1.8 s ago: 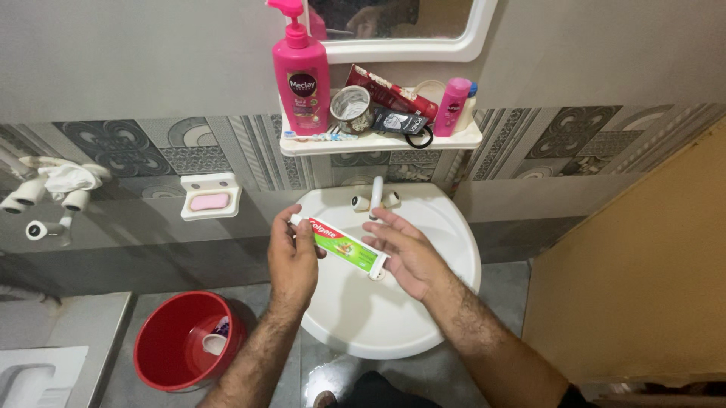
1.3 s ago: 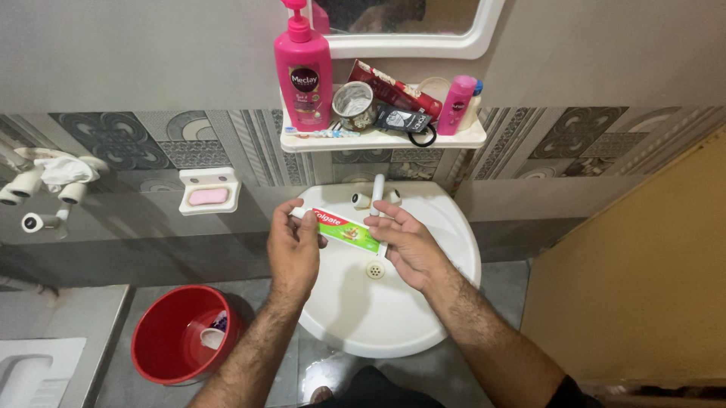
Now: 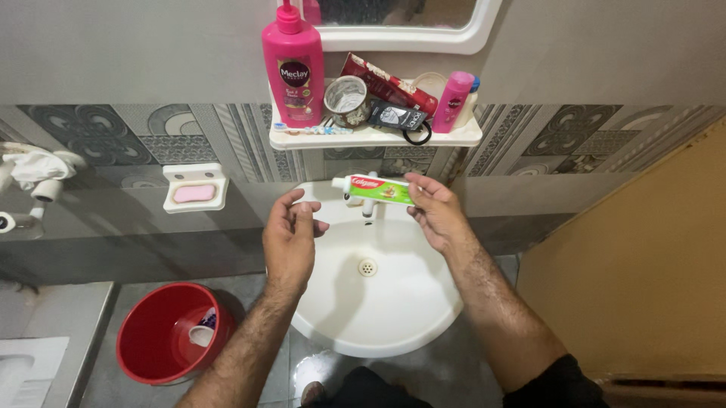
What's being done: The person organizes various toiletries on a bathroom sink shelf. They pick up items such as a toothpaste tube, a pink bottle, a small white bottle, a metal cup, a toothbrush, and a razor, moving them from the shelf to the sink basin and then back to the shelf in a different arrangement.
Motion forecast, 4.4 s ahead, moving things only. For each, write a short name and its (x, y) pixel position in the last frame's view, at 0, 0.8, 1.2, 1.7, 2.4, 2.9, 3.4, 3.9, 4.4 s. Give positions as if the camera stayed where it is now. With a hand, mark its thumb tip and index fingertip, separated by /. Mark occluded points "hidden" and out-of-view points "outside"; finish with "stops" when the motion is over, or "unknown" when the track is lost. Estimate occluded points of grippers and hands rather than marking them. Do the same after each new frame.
green Colgate toothpaste tube: (378, 189) (423, 205) (422, 205) (411, 198) (418, 195) stops
small pink bottle: (453, 102) (453, 102) (453, 102) (453, 102) (453, 102) (457, 98) (477, 86) (454, 168) (436, 194)
left hand: (305, 205)/(304, 194) (319, 183)/(315, 166) (320, 186)/(316, 170) (319, 193)/(313, 177) (342, 182)/(338, 165) (336, 177)/(331, 160) (340, 184)/(335, 165) (351, 185)/(347, 165) (342, 196)/(338, 177)
right hand: (412, 188)/(407, 179) (438, 208)/(439, 201) (431, 210)/(444, 201) (422, 212)/(425, 199) (500, 95)/(509, 90) (445, 87)/(469, 75) (465, 70)/(487, 67) (438, 165)/(459, 154) (427, 195)/(436, 186)

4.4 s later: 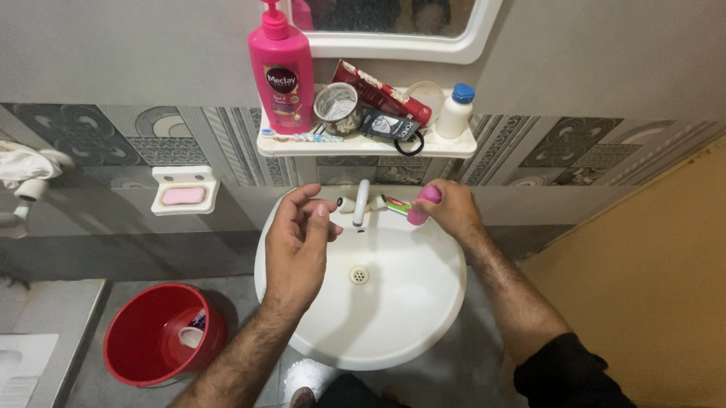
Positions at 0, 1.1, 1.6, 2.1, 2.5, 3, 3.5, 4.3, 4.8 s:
small pink bottle: (423, 205) (419, 186) stops
white bottle with blue cap: (455, 112) (455, 112) (455, 112) (455, 112) (455, 112) (455, 112) (454, 108) (353, 230) (339, 218)
left hand: (322, 209)/(320, 189) (312, 213)/(309, 195) (311, 215)/(308, 195) (308, 219)/(305, 201) (320, 214)/(316, 192) (332, 210)/(331, 188) (326, 209)/(324, 186) (320, 213)/(311, 194) (309, 216)/(292, 194)
right hand: (417, 205)/(426, 197) (417, 186)/(420, 173) (415, 191)/(424, 173) (419, 190)/(422, 180) (421, 186)/(424, 177) (455, 110)/(494, 83) (442, 104)/(463, 89) (340, 238)/(361, 207) (332, 224)/(350, 195)

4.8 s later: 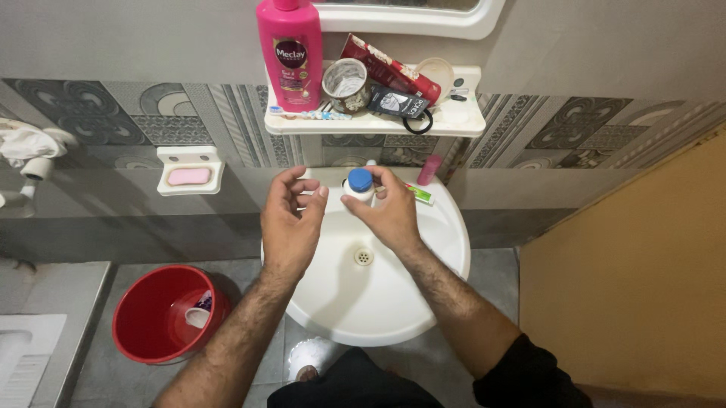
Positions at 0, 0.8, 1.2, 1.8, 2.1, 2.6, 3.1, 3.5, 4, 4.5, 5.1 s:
white bottle with blue cap: (358, 189) (342, 175) (332, 175) (310, 172) (321, 184) (334, 188) stops
left hand: (324, 191)/(306, 169) (312, 189)/(306, 173) (344, 183)/(318, 153) (319, 168)/(303, 158) (327, 184)/(317, 178) (337, 188)/(328, 181) (337, 188)/(326, 175) (334, 193)/(322, 172) (302, 122)/(289, 113) (330, 57)/(242, 8) (326, 48)/(252, 10)
right hand: (344, 200)/(362, 171) (333, 176)/(345, 155) (321, 182)/(337, 157) (339, 195)/(348, 175) (348, 186)/(356, 170) (351, 177)/(356, 162) (351, 181)/(356, 167) (351, 193)/(356, 180) stops

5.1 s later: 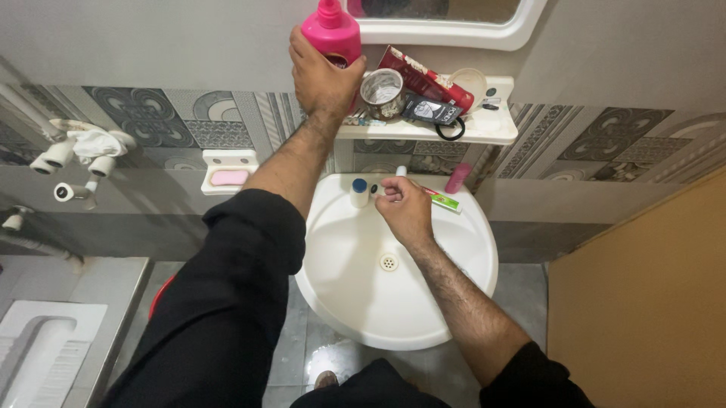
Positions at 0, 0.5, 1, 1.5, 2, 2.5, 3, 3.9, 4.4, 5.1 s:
large pink pump bottle: (334, 53) (325, 104) (312, 183) (308, 188) (308, 190) (319, 183) (326, 174) (331, 170) stops
left hand: (362, 61)/(297, 26) (364, 113)/(289, 61) (344, 185)/(284, 156) (335, 188)/(283, 162) (327, 196)/(293, 165) (333, 187)/(308, 162) (340, 177)/(315, 149) (343, 172)/(323, 147) (345, 179)/(324, 150) (336, 175)/(319, 141)
right hand: (378, 198)/(385, 185) (373, 192)/(384, 180) (363, 193)/(373, 178) (365, 194)/(374, 179) (369, 198)/(376, 183) (370, 202)/(377, 188) (367, 206)/(374, 194) (369, 218)/(376, 204) stops

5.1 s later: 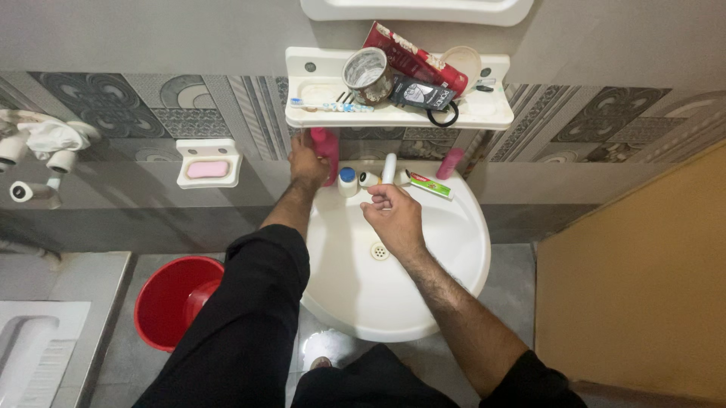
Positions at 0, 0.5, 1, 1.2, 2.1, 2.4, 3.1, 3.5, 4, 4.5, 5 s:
metal cup: (368, 75) (368, 75) (368, 75) (368, 75) (368, 74) (365, 75) (352, 72) (333, 139) (318, 183) (303, 200) (303, 199)
left hand: (325, 160)/(305, 125) (331, 160)/(302, 126) (316, 175)/(288, 144) (312, 171)/(293, 149) (363, 96)/(355, 76) (362, 93)/(359, 82) (345, 96)/(348, 87) (325, 173)/(318, 166) (309, 211)/(305, 205) (296, 217)/(295, 218) (292, 217)/(295, 216)
right hand: (364, 206)/(371, 192) (360, 202)/(369, 188) (362, 169)/(367, 159) (367, 171)/(373, 161) (369, 171)/(377, 161) (369, 173)/(377, 162) (364, 174)/(373, 162) (367, 172)/(376, 161) (370, 173)/(378, 163) stops

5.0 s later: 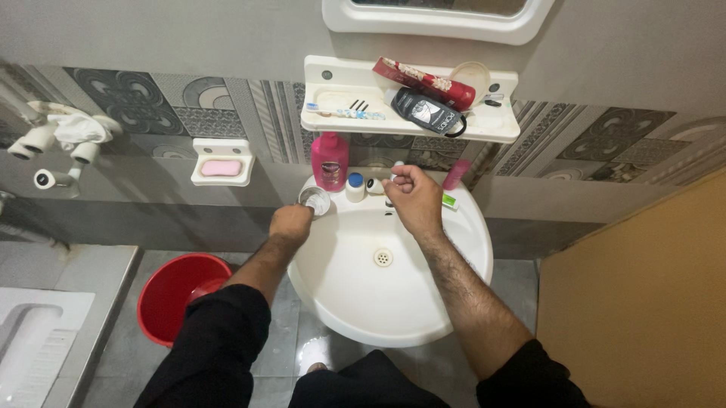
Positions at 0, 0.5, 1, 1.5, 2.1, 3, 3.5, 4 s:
metal cup: (314, 203) (320, 209) (329, 201) stops
blue and white toothbrush: (346, 112) (346, 112) (346, 112) (346, 112) (346, 112) (363, 108) (340, 98) (317, 174)
left hand: (302, 220)/(305, 219) (307, 223)/(310, 222) (323, 219)/(319, 211) (335, 218)/(317, 198) (335, 211)/(323, 191) (311, 108)/(311, 107) (283, 97)/(284, 92) (272, 176)/(274, 171)

